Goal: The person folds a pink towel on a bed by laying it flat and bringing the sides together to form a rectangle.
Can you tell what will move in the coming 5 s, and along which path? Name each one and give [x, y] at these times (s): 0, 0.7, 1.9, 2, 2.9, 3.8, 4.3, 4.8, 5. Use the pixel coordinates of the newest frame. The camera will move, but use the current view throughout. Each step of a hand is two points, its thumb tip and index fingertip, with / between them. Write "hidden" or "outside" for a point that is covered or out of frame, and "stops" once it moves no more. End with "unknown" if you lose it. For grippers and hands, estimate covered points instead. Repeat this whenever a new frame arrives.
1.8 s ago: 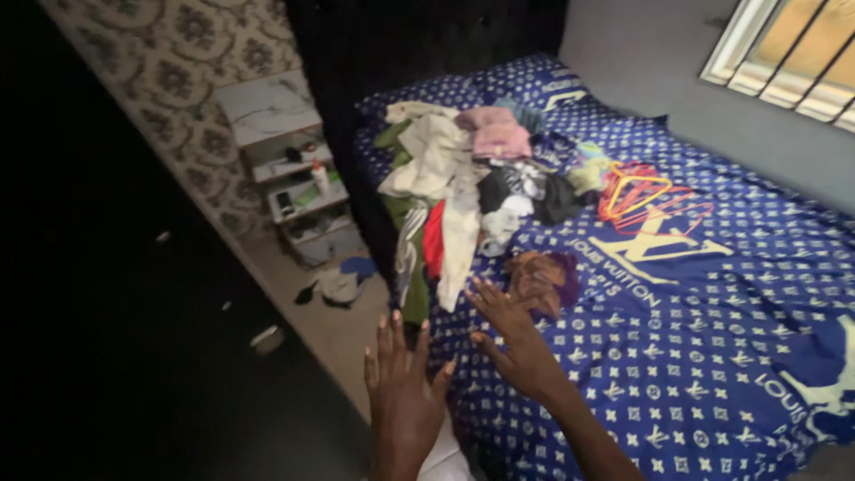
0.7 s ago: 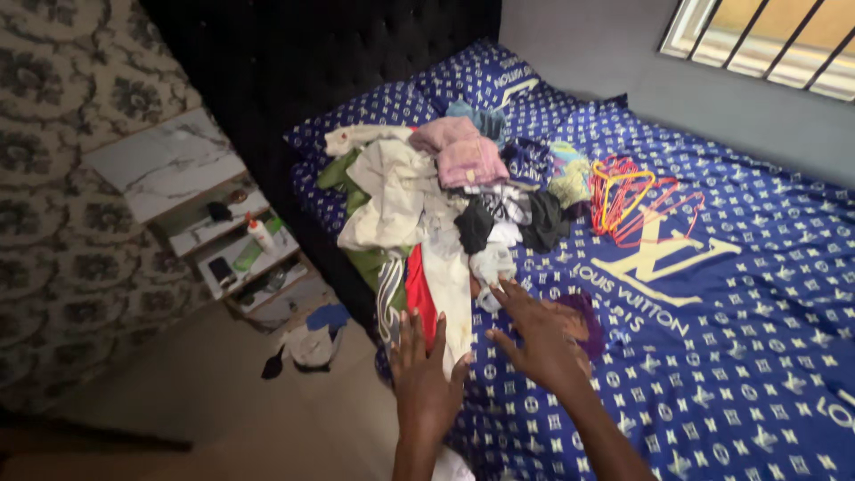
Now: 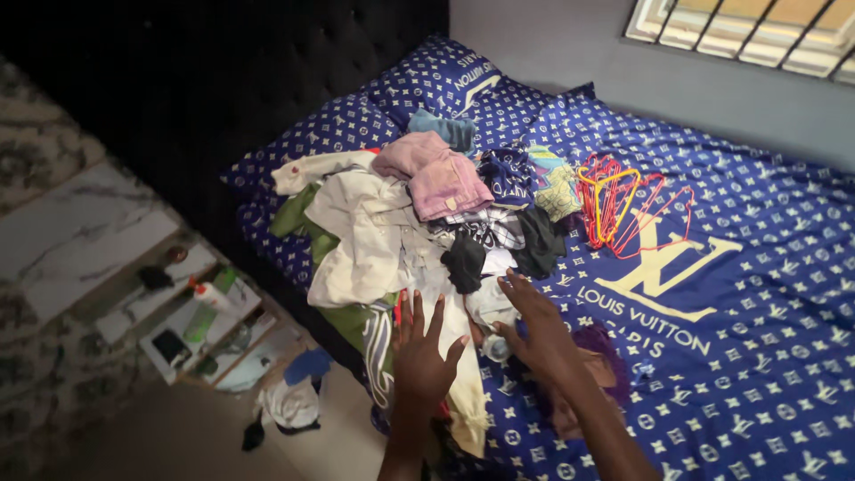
pink towel: [436, 175] [436, 175] [426, 175] [421, 176] [462, 297] outside outside outside outside
left hand: [467, 337]/[441, 294] [406, 258]/[397, 220] [432, 215]/[436, 211] [431, 215]/[433, 212] [489, 317]/[495, 326] outside outside outside outside
right hand: [497, 326]/[502, 280] [422, 253]/[427, 220] [450, 207]/[462, 208] [447, 210]/[453, 212] [505, 333]/[511, 324] outside outside outside outside

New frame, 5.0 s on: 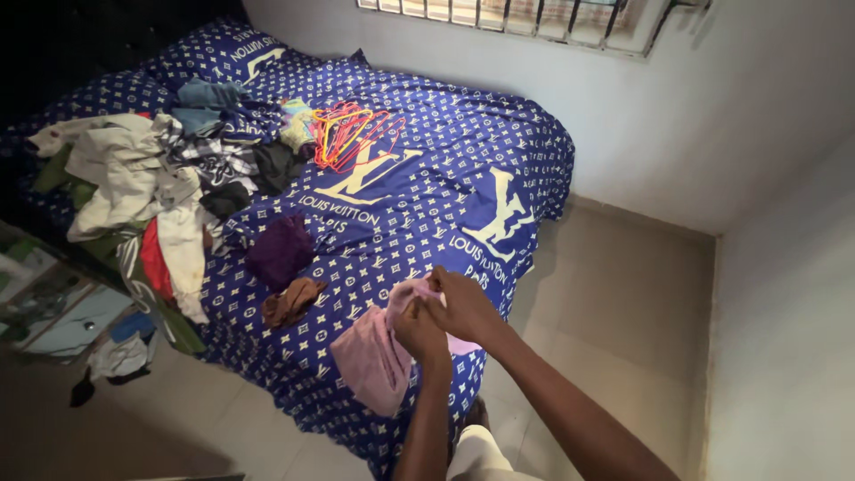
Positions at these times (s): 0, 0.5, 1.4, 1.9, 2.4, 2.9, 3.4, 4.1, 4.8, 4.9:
pink towel: [383, 350] [408, 257] [435, 107] [444, 145] [385, 58] [373, 100] [387, 199] [386, 182] [389, 173] [390, 171]
left hand: [419, 292]/[429, 290] [430, 207]/[430, 199] [425, 170]/[414, 170] [430, 246]/[416, 251] [260, 104]/[254, 106] [311, 195]/[303, 196] [406, 303]/[385, 307] [450, 164]/[444, 171] [456, 157]/[451, 165] [457, 154]/[455, 162]
right hand: [421, 294]/[433, 287] [433, 179]/[430, 178] [439, 12]/[439, 13] [457, 46]/[455, 46] outside [433, 22]/[431, 22] [478, 169]/[473, 170] [447, 157]/[448, 165] [448, 154]/[448, 162] [453, 151]/[450, 158]

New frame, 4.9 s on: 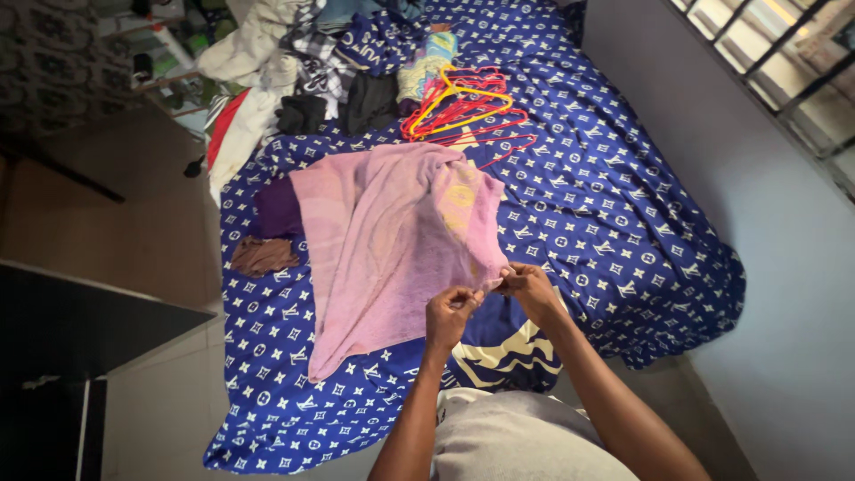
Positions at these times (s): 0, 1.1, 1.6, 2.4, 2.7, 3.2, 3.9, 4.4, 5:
pink towel: [398, 247] [397, 252] [440, 258] [444, 257] [434, 251] [429, 248] [442, 239] [483, 204] [515, 223]
left hand: [481, 295]/[474, 299] [491, 333]/[485, 335] [501, 330]/[498, 324] [382, 341]/[361, 325] [316, 311]/[314, 313] [313, 322]/[319, 319] [366, 308]/[364, 306] [409, 274]/[410, 268] [424, 291]/[424, 288]
right hand: [505, 270]/[494, 275] [517, 243]/[515, 231] [624, 223]/[628, 208] [499, 340]/[513, 307] [519, 298]/[528, 289] [527, 277]/[527, 287] [598, 222]/[599, 216] [648, 136]/[645, 131] [627, 230]/[628, 229]

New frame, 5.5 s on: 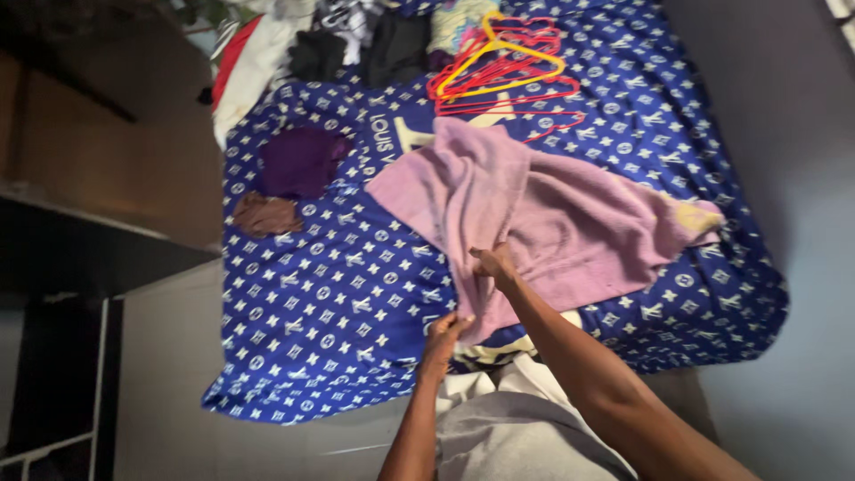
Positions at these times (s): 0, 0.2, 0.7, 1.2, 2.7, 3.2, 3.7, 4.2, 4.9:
pink towel: [534, 227] [538, 223] [534, 227] [495, 226] [459, 232] [447, 254] [374, 256] [297, 266] [376, 249]
left hand: [467, 320]/[468, 322] [467, 328]/[470, 330] [421, 249]/[429, 247] [380, 247]/[378, 240] [231, 331]/[221, 319] [249, 330]/[240, 324] [197, 338]/[189, 332] [171, 343]/[167, 343] [321, 322]/[313, 306]
right hand: [470, 247]/[478, 251] [463, 264]/[472, 261] [462, 262]/[462, 260] [391, 223]/[408, 219] [394, 275]/[380, 244] [390, 274]/[377, 240] [308, 187]/[297, 180] [188, 199]/[155, 172] [351, 281]/[343, 269]

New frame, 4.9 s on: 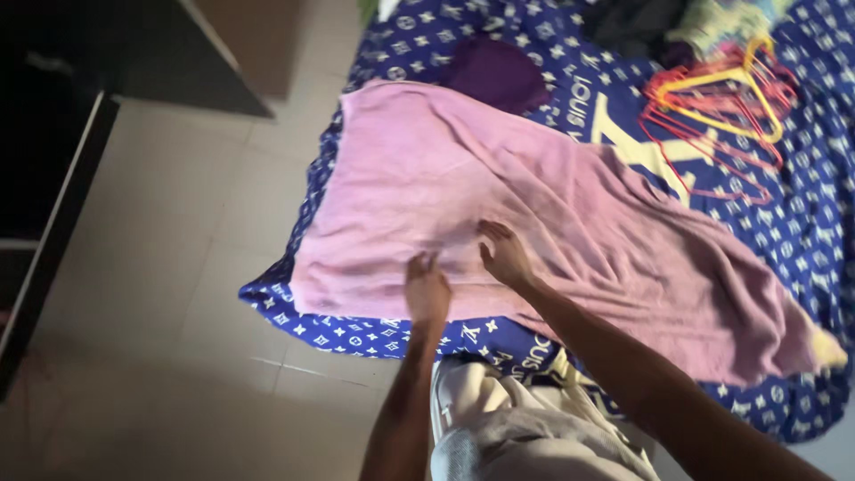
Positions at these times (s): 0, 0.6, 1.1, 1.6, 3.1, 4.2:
pink towel: [534, 227] [538, 255] [554, 267] [580, 272] [654, 272] [610, 297]
left hand: [440, 274]/[437, 254] [557, 344]/[565, 331] [644, 387]/[653, 373] [723, 362]/[733, 352] [811, 358]/[831, 344] [755, 432]/[764, 421]
right hand: [481, 244]/[479, 227] [641, 353]/[645, 338] [696, 389]/[702, 373] [795, 384]/[800, 384] [842, 410]/[853, 402] [815, 411]/[820, 398]

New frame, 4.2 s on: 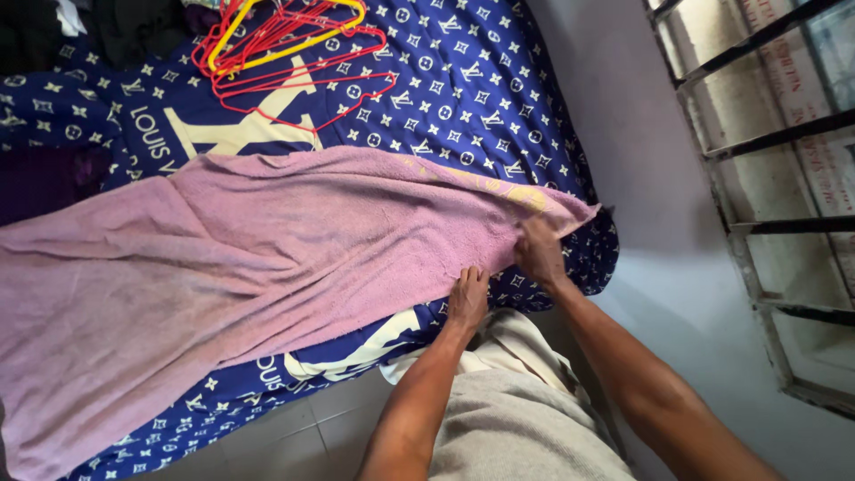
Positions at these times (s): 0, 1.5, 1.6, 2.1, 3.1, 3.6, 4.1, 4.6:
pink towel: [267, 261] [186, 237] [179, 243] [166, 249] [157, 270] [165, 270] [149, 265] [142, 264]
left hand: [480, 290]/[485, 275] [270, 341]/[266, 305] [258, 345]/[251, 318] [208, 349]/[199, 340] [134, 367]/[137, 364] [94, 384]/[96, 384] [75, 381]/[78, 382] [76, 381]/[79, 381]
right hand: [520, 241]/[521, 226] [294, 319]/[276, 302] [277, 324]/[259, 309] [234, 330]/[227, 319] [177, 396]/[172, 362] [209, 367]/[190, 350] [169, 389]/[164, 356] [99, 408]/[84, 379]

